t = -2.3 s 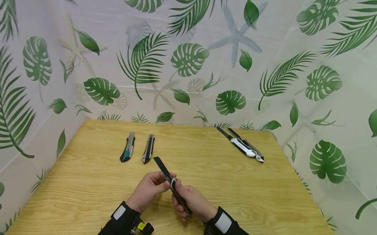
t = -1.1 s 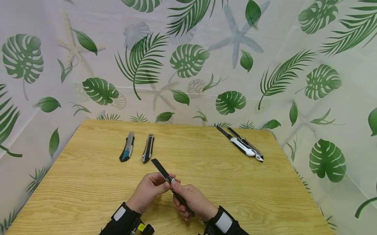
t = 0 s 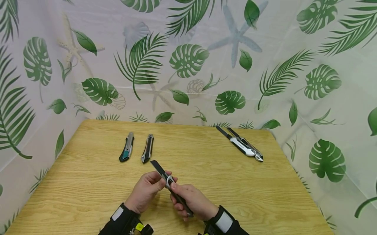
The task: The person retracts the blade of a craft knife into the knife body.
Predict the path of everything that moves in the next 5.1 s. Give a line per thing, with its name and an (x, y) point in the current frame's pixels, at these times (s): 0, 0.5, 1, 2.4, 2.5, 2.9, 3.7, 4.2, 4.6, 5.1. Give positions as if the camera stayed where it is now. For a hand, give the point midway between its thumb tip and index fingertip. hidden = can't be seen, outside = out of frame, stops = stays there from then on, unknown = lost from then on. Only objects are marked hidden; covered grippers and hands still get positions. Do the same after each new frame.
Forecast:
black and silver craft knife: (178, 195) (177, 194) (175, 194) (170, 193) (170, 193) (170, 193) (168, 191) (163, 187) (171, 175) (171, 169)
left hand: (177, 171) (175, 170) (173, 168) (171, 166) (171, 166) (171, 166) (168, 163) (167, 161) (180, 172) (181, 168)
right hand: (181, 188) (179, 187) (177, 187) (175, 190) (175, 191) (175, 191) (173, 187) (173, 183) (179, 175) (181, 175)

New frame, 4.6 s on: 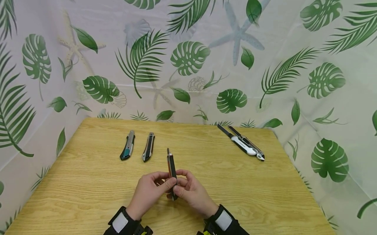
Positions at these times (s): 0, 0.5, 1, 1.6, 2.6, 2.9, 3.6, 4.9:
black and silver craft knife: (172, 174) (172, 168) (174, 146) (170, 146) stops
left hand: (181, 171) (182, 167) (182, 148) (180, 148) (182, 151) (179, 157) (176, 181) (176, 182)
right hand: (180, 174) (182, 174) (181, 180) (180, 181) (180, 181) (181, 180) (229, 144) (235, 141)

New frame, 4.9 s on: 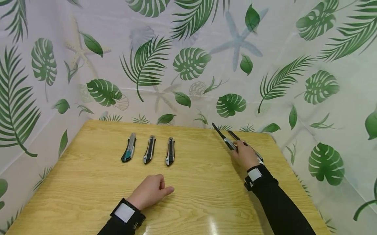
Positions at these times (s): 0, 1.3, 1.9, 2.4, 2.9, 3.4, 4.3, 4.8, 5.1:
black and white craft knife with yellow slider: (236, 150) (175, 181) (182, 189) (183, 191) (183, 192) (183, 192) (181, 192) stops
left hand: (176, 183) (175, 156) (184, 166) (185, 169) (184, 170) (184, 170) (181, 168) (179, 167) (178, 166)
right hand: (235, 144) (185, 172) (185, 176) (185, 181) (185, 182) (184, 182) (182, 182) (180, 182) (179, 182)

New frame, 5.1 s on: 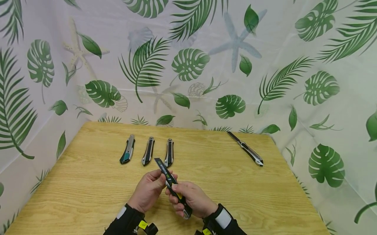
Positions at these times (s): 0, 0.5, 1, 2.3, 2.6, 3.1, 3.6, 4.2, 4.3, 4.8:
black and white craft knife with yellow slider: (177, 193) (175, 193) (173, 193) (170, 190) (170, 186) (172, 187) (188, 164) (194, 154) stops
right hand: (177, 184) (175, 183) (174, 184) (173, 187) (174, 181) (175, 180) (190, 158) (197, 152) stops

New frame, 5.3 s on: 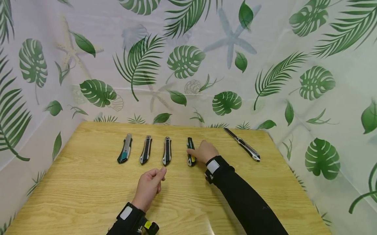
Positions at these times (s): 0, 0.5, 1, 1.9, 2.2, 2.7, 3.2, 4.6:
black and silver craft knife: (249, 149) (248, 148) (248, 148) (215, 146) (187, 162) (173, 173) (172, 188) (178, 194)
left hand: (172, 169) (173, 169) (172, 167) (176, 165) (174, 159) (169, 156) (172, 161) (177, 171)
right hand: (200, 148) (247, 134) (246, 145) (216, 142) (189, 157) (177, 168) (174, 181) (180, 183)

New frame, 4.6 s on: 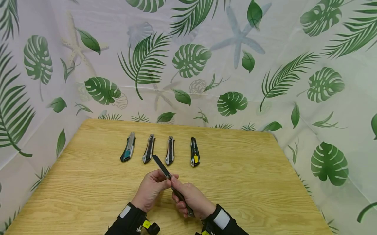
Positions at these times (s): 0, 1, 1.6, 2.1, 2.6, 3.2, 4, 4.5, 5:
black and silver craft knife: (181, 196) (177, 192) (171, 191) (170, 193) (169, 192) (171, 184) (189, 172) (220, 151) (224, 152)
left hand: (179, 172) (175, 165) (171, 163) (171, 163) (170, 163) (168, 162) (168, 163) (167, 164) (166, 165)
right hand: (182, 184) (177, 181) (173, 182) (173, 186) (172, 185) (173, 176) (192, 163) (221, 145) (226, 146)

